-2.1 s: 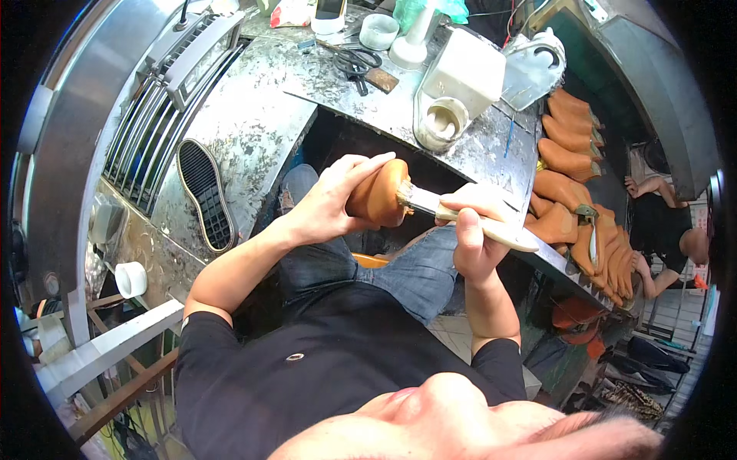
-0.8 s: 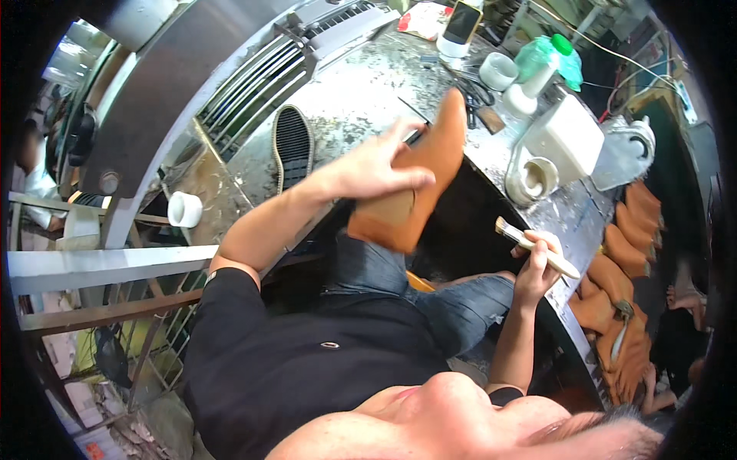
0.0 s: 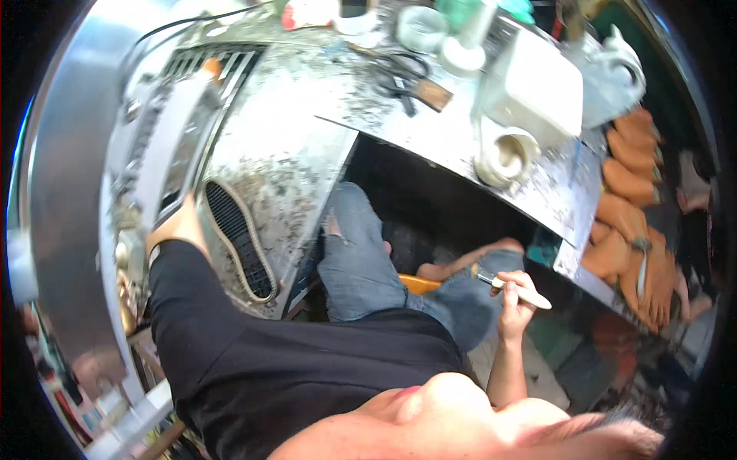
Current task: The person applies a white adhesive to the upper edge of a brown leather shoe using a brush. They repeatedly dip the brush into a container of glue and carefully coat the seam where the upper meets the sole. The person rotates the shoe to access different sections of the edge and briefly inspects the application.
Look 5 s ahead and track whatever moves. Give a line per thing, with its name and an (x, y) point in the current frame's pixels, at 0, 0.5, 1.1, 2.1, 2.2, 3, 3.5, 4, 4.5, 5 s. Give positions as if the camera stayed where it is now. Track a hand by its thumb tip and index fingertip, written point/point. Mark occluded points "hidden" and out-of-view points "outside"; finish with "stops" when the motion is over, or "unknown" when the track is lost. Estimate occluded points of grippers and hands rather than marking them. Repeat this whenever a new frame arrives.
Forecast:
glue brush with pale handle: (511, 287) (629, 258) (619, 173) (543, 178) (534, 174) (562, 212) (476, 288) (481, 236) (537, 179) (560, 201)
brown leather boot: (211, 69) (208, 99) (195, 167) stops
brown leather boot: (630, 184) (630, 184) (646, 191) (381, 270) (365, 270) (394, 287) (400, 289) (395, 271) (395, 280) (415, 288)
left hand: (204, 121)/(185, 110) (207, 104)/(189, 95) (229, 165)/(217, 142) (392, 318)/(404, 246) (382, 312)/(384, 239) (418, 270)/(383, 253) (430, 274)/(384, 255) (424, 264)/(373, 236) (407, 262)/(382, 246) (412, 265)/(411, 259)
right hand: (506, 283)/(499, 276) (619, 251)/(631, 243) (614, 178)/(622, 165) (536, 176)/(529, 165) (531, 173)/(524, 164) (562, 205)/(544, 195) (459, 280)/(454, 282) (469, 230)/(459, 240) (530, 177)/(529, 167) (559, 195)/(547, 187)

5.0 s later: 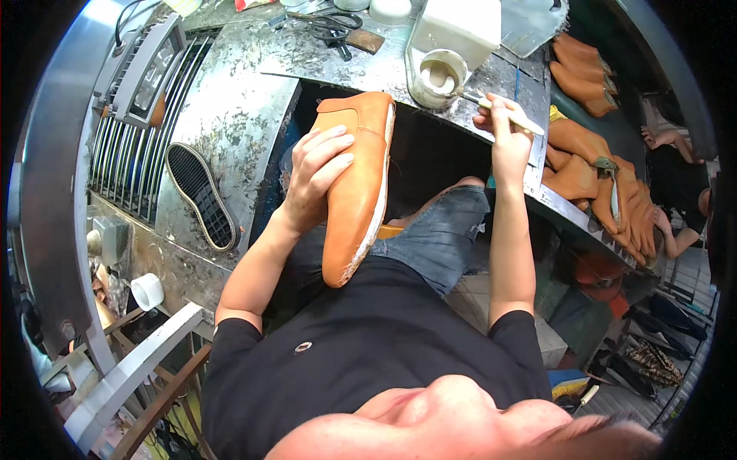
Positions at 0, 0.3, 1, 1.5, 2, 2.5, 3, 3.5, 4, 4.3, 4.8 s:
glue brush with pale handle: (500, 112) (457, 131) (451, 154) (454, 169) (458, 188) (462, 203) (471, 209) (468, 181) (457, 180) (475, 92) (488, 102)
brown leather boot: (357, 184) (363, 188) (363, 179) (360, 163) (363, 152) (367, 150) (378, 160) (387, 171) (379, 173) (371, 182) (369, 179)
left hand: (358, 178)/(350, 159) (363, 182)/(359, 164) (362, 173)/(360, 152) (354, 160)/(360, 133) (351, 155)/(357, 118) (349, 152)/(357, 112) (373, 165)/(372, 124) (389, 222)/(400, 168) (379, 216)/(392, 156) (366, 175)/(372, 142) (377, 177)/(366, 132)
right hand: (496, 104)/(484, 101) (462, 125)/(442, 123) (448, 140)/(426, 146) (452, 156)/(431, 160) (455, 175)/(434, 176) (460, 192)/(436, 188) (461, 203)/(443, 188) (460, 173)/(440, 156) (445, 161)/(434, 160) (469, 90)/(464, 83) (486, 94)/(479, 90)

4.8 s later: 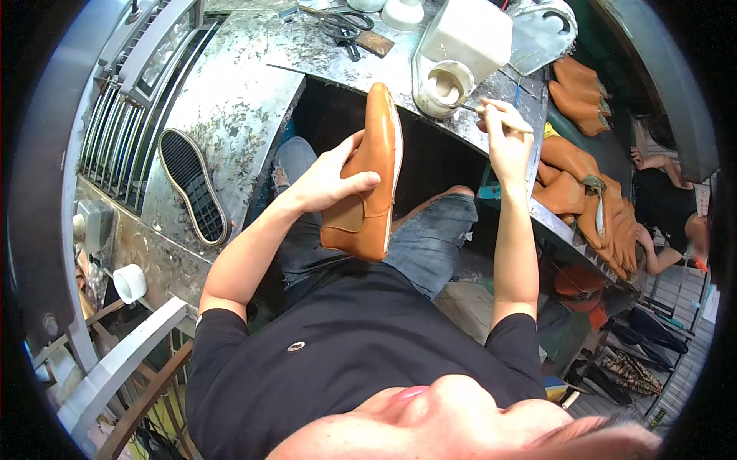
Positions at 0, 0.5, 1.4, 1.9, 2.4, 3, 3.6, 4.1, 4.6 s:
glue brush with pale handle: (491, 116) (481, 113) (449, 162) (440, 191) (444, 220) (417, 222) (474, 109) (498, 134) (469, 145)
brown leather boot: (368, 182) (376, 187) (368, 186) (365, 177) (366, 177) (353, 185) (331, 193) (366, 193) (368, 195)
left hand: (379, 181)/(368, 135) (388, 196)/(378, 136) (368, 141)/(389, 141) (354, 120)/(385, 134) (348, 107)/(391, 122) (346, 117)/(406, 129) (348, 185)/(336, 136) (360, 201)/(365, 192) (366, 201)/(367, 191)
right hand: (490, 109)/(483, 104) (470, 100)/(450, 108) (434, 149)/(422, 154) (419, 179)/(412, 189) (413, 208)/(418, 221) (392, 216)/(373, 219) (466, 108)/(463, 98) (498, 127)/(484, 123) (467, 134)/(450, 133)

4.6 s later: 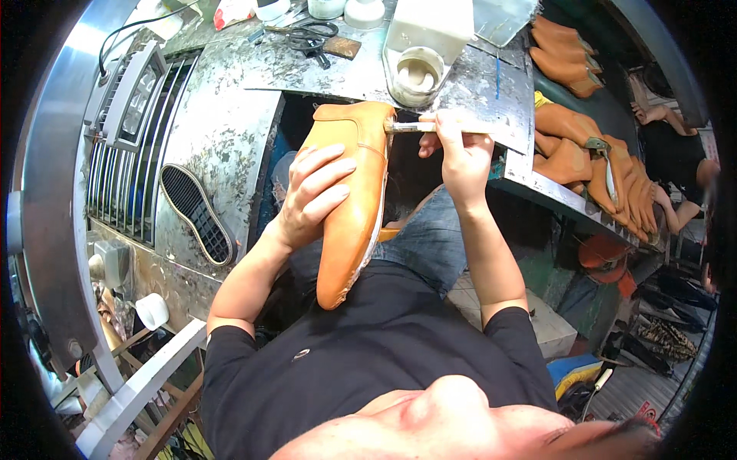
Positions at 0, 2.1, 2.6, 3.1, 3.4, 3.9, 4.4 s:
glue brush with pale handle: (444, 127) (485, 174) (514, 139) (457, 98) (439, 126) (431, 150) (405, 151)
brown leather boot: (351, 195) (332, 141) (367, 177) (361, 195) (349, 195) (318, 184) (309, 176)
left hand: (353, 202)/(345, 192) (342, 180)/(337, 129) (381, 174)/(377, 129) (379, 188)/(380, 145) (357, 167)/(369, 143) (330, 138)/(341, 137) (324, 116)/(334, 132)
right hand: (439, 116)/(423, 119) (483, 167)/(459, 166) (517, 132)/(493, 131) (447, 85)/(426, 94) (429, 113)/(411, 121) (424, 138)/(406, 142) (397, 143)/(381, 143)

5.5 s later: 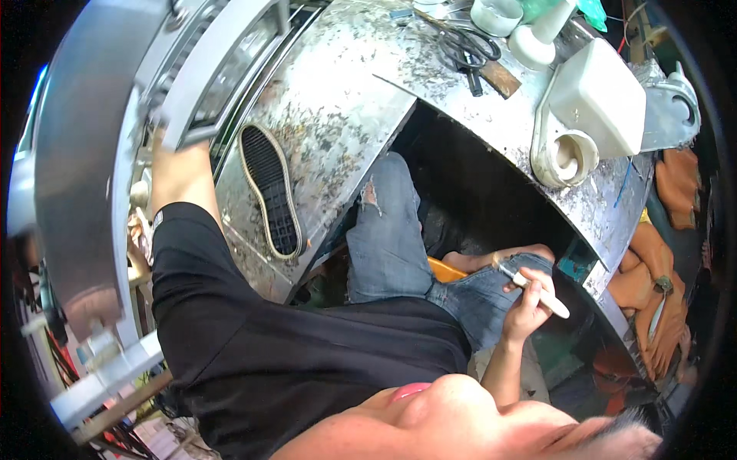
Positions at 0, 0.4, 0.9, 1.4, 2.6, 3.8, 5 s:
glue brush with pale handle: (532, 287) (558, 315) (665, 237) (667, 259) (599, 188) (614, 223) (555, 275)
brown leather boot: (260, 73) (242, 59) (232, 66) stops
brown leather boot: (652, 251) (652, 251) (652, 251) (650, 240) (413, 262) (452, 258) (463, 259)
left hand: (232, 71)/(210, 77) (232, 63)/(214, 61) (367, 114)/(363, 82) (451, 284)/(455, 258) (393, 260)/(447, 215) (449, 243)/(457, 249) (461, 244)/(472, 244)
right hand: (536, 282)/(525, 271) (554, 313)/(556, 299) (662, 242)/(665, 229) (663, 269)/(670, 247) (593, 187)/(590, 176) (625, 224)/(610, 207) (560, 262)/(536, 257)

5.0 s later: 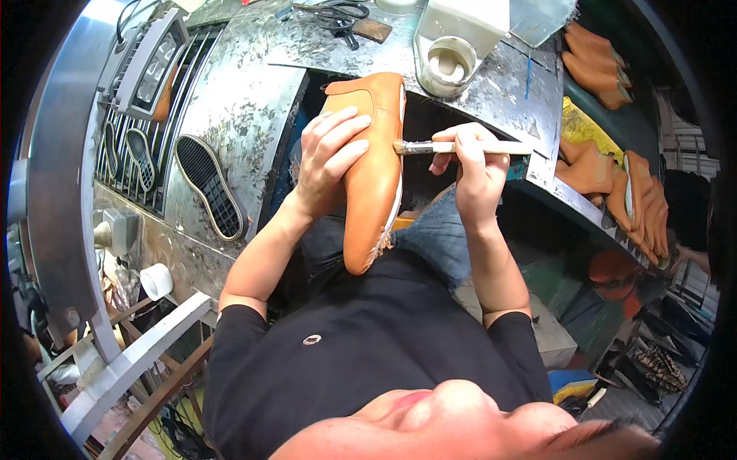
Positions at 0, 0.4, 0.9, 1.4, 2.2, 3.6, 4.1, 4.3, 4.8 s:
glue brush with pale handle: (463, 147) (467, 157) (468, 174) (473, 192) (476, 164) (487, 85) (493, 92) (481, 100) (473, 108)
brown leather boot: (371, 167) (370, 153) (371, 139) (374, 136) (393, 160) (377, 172) (383, 174) stops
left hand: (369, 160)/(365, 144) (363, 145)/(366, 122) (356, 141)/(361, 106) (360, 141)/(363, 101) (394, 212)/(405, 152) (385, 162)/(379, 123) (395, 182)/(382, 122) (398, 185)/(389, 125) (395, 163)/(395, 123)
right hand: (459, 132)/(437, 140) (464, 143)/(443, 147) (463, 161)/(441, 160) (468, 182)/(445, 178) (465, 157)/(446, 141) (478, 88)/(475, 76) (492, 80)/(468, 85) (471, 85)/(452, 95) (460, 93)/(442, 102)

